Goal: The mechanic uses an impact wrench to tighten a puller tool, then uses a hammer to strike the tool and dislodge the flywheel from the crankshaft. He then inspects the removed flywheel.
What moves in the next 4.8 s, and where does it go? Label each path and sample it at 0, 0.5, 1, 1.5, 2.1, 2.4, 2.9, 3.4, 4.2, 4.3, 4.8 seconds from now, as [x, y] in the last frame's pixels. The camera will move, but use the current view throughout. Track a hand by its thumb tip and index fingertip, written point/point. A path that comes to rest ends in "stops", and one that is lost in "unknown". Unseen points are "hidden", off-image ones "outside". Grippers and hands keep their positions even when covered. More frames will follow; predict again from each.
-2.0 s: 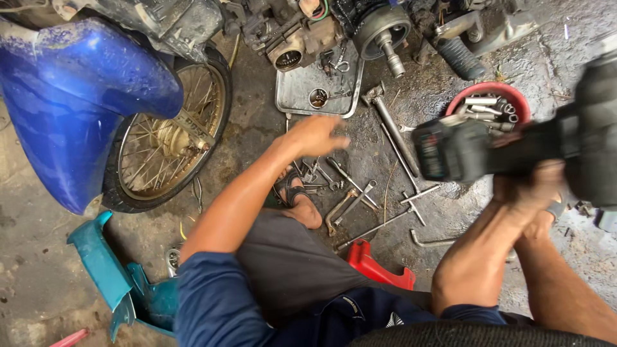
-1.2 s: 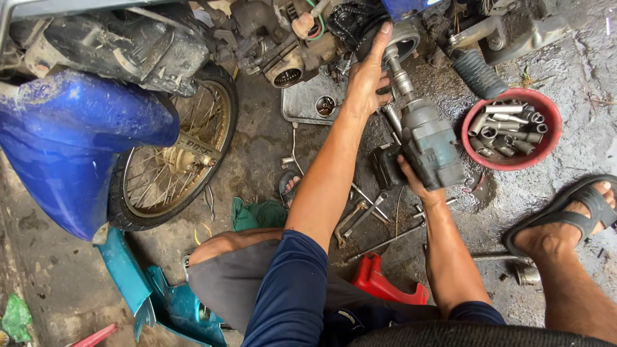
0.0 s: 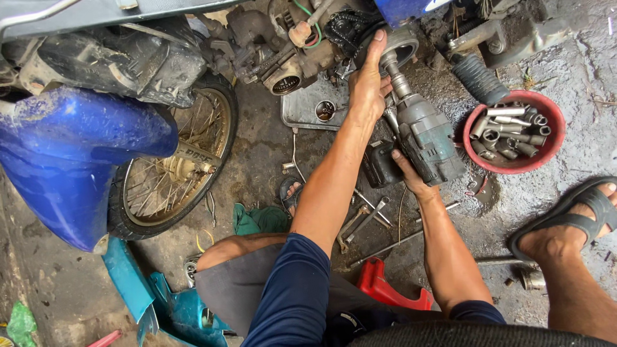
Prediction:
left hand: [382, 35]/[390, 44] [378, 35]/[388, 53] [380, 31]/[389, 54] [377, 31]/[382, 37] [379, 33]/[387, 46] [376, 33]/[386, 43] [373, 35]/[384, 47] [378, 35]/[388, 52] [387, 28]/[376, 57] [382, 31]/[356, 53] [368, 57]/[388, 60]
right hand: [395, 156]/[405, 139] [393, 155]/[400, 145] [393, 152]/[400, 142] [393, 151]/[401, 147] [398, 146]/[407, 127] [395, 149]/[404, 129] [394, 150]/[402, 144] [392, 153]/[404, 150] [393, 147]/[405, 122] [394, 148]/[404, 122] [400, 153]/[409, 139]

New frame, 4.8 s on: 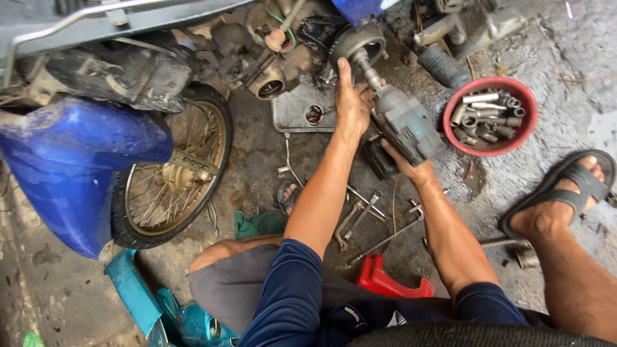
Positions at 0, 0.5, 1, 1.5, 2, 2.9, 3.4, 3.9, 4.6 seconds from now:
cordless impact wrench: [405, 125] [400, 123] [410, 134] outside outside [604, 91] [568, 95] [568, 95] hidden
metal-handled hammer: [364, 119] [364, 119] [364, 119] [364, 119] [364, 119] [364, 119] [389, 135] [386, 109] [338, 137]
left hand: [340, 58]/[362, 60] [371, 148]/[376, 131] [354, 75]/[362, 81] [361, 63]/[374, 64] [361, 67]/[371, 72] [336, 109]/[340, 108] [254, 159]/[250, 141] [326, 67]/[331, 54] [363, 47]/[342, 43]
right hand: [384, 146]/[392, 133] [369, 143]/[377, 131] [373, 150]/[388, 139] [587, 124]/[614, 123] [612, 71]/outside [580, 95]/outside [398, 169]/[412, 156] [397, 150]/[408, 145] [341, 141]/[332, 131]

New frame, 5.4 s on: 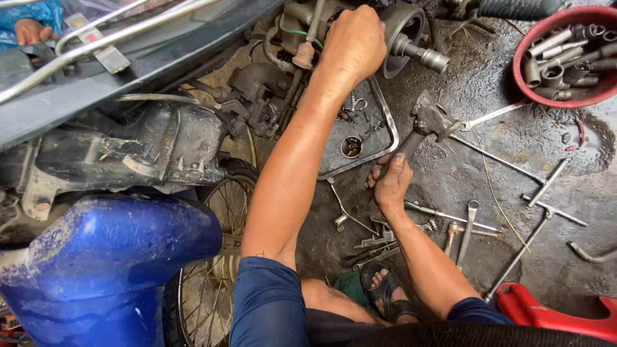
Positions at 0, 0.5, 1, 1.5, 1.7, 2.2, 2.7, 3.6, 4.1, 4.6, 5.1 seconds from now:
metal-handled hammer: [415, 140] [431, 98] [421, 100] [431, 142] [420, 129] [511, 188] [405, 140] [385, 123] [384, 107] [405, 94] [465, 194]
left hand: [386, 33]/[374, 50] [366, 56]/[372, 38] [365, 52]/[372, 36] [388, 49]/[370, 51] [386, 51]/[368, 49] [387, 48]/[366, 51] [384, 46]/[369, 51] [382, 34]/[366, 47] [361, 44]/[372, 27] [363, 44]/[365, 43] [382, 48]/[383, 24]
right hand: [402, 161]/[382, 167] [422, 120]/[410, 122] [410, 123]/[385, 132] [425, 155]/[402, 155] [418, 143]/[385, 141] [482, 204]/[442, 170] [404, 148]/[376, 156] [378, 129]/[363, 150] [388, 113]/[367, 122] [395, 103]/[382, 125] [452, 196]/[474, 197]

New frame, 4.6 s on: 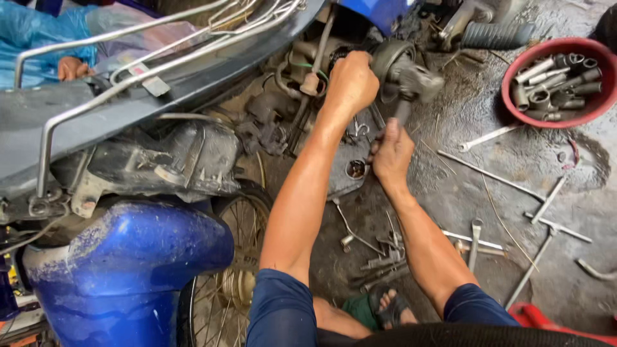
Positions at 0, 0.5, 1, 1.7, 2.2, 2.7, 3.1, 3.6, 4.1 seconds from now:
cordless impact wrench: [607, 27] [607, 27] [607, 27] outside [557, 86] [479, 126] [476, 119] [478, 117] [480, 123]
metal-handled hammer: [402, 111] [469, 207] [472, 212] stops
steel flywheel puller with socket: [412, 77] [412, 77] [412, 77] [412, 77] [412, 77] [406, 93] [407, 86] [407, 85] [406, 98]
left hand: [362, 70]/[364, 69] [380, 72]/[379, 52] [368, 95]/[364, 73] [391, 173]/[386, 166] [367, 111]/[373, 114] [364, 67]/[371, 88] [371, 65]/[376, 77] [365, 73]/[375, 81] [360, 78]/[377, 80]
right hand: [394, 121]/[382, 141] [456, 211]/[477, 211] outside outside [565, 158]/[542, 116] [485, 146]/[458, 149] [476, 143]/[488, 142] [471, 147]/[470, 136] [491, 131]/[482, 136]

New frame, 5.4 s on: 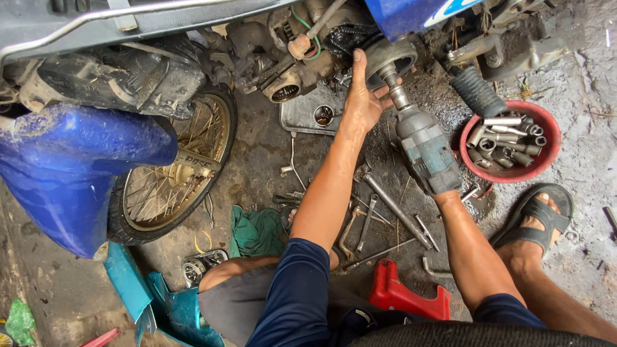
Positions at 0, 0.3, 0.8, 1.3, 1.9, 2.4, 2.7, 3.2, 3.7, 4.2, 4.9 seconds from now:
cordless impact wrench: [427, 150] [427, 143] [425, 132] [432, 139] outside outside outside [590, 133] stops
metal-handled hammer: [389, 202] [389, 202] [389, 202] [389, 202] [389, 202] [389, 202] [389, 202] [389, 202] [380, 186] [383, 186] [389, 157]
left hand: [357, 56]/[380, 59] [362, 93]/[380, 98] [348, 164]/[343, 157] [332, 186]/[330, 179] [351, 174]/[346, 160] [271, 189]/[264, 175] [282, 202]/[280, 184] [267, 216]/[265, 197] [266, 244]/[265, 217] [362, 80]/[365, 85] [347, 57]/[366, 57]
right hand: [446, 150]/[436, 143] [425, 151]/[403, 146] [398, 148]/[405, 132] [407, 160]/[414, 155] outside [616, 119]/outside outside [583, 158]/[581, 169] [383, 204]/[398, 194] [379, 199]/[390, 193] [396, 170]/[383, 143]

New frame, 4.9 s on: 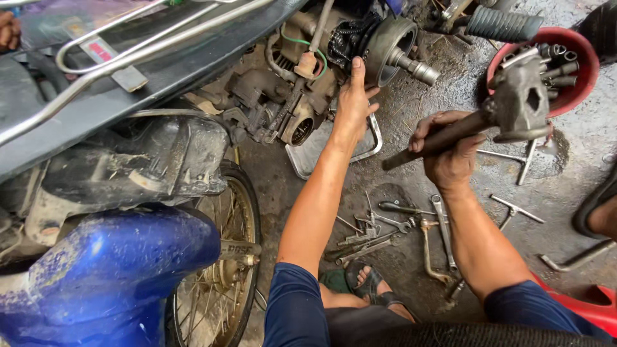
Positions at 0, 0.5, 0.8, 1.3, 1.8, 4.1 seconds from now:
metal-handled hammer: [472, 123] [469, 139] [395, 100] [377, 121] [372, 131] [367, 126]
left hand: [355, 65]/[363, 67] [358, 62]/[362, 79] [360, 62]/[367, 79] [359, 57]/[355, 97] [357, 61]/[353, 95] [362, 51]/[356, 81]
right hand: [478, 141]/[438, 126] [476, 137]/[436, 140] [398, 104]/[364, 121] [383, 125]/[354, 138] [377, 130]/[351, 144] [379, 125]/[345, 139]

